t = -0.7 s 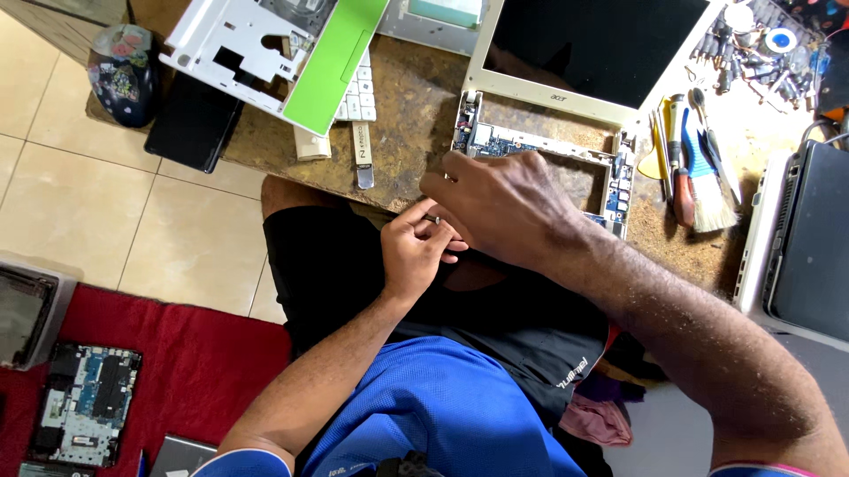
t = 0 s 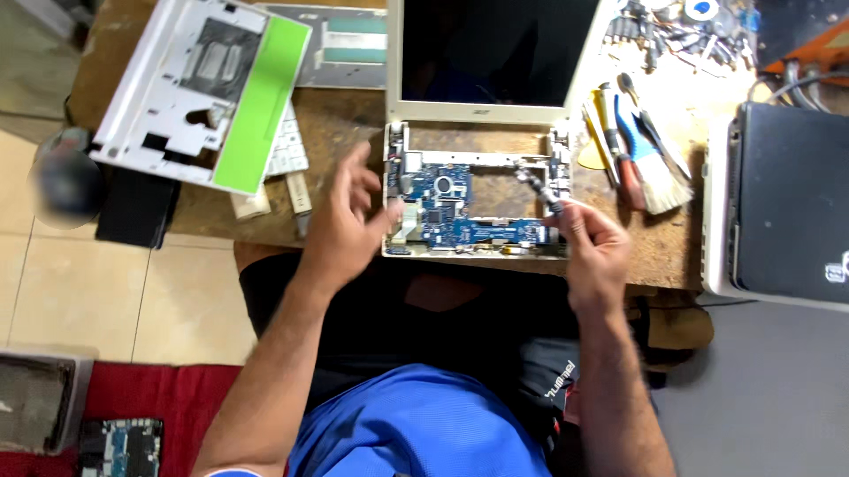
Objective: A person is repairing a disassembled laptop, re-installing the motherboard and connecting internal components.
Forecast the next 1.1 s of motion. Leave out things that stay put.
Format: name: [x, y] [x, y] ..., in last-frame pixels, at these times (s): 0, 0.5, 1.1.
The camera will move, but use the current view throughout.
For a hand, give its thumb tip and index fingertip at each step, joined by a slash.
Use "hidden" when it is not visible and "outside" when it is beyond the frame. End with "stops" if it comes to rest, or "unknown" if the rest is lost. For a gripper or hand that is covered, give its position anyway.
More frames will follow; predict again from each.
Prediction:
opened white Acer laptop with exposed motherboard: [480, 125] [481, 125] [460, 121]
short power jack cable: [541, 191] [609, 179] hidden
left hand: [396, 205]/[362, 148] [393, 85]/[388, 53] [364, 89]/[369, 60]
right hand: [568, 203]/[558, 198] [606, 208]/[624, 179] [542, 155]/[541, 136]

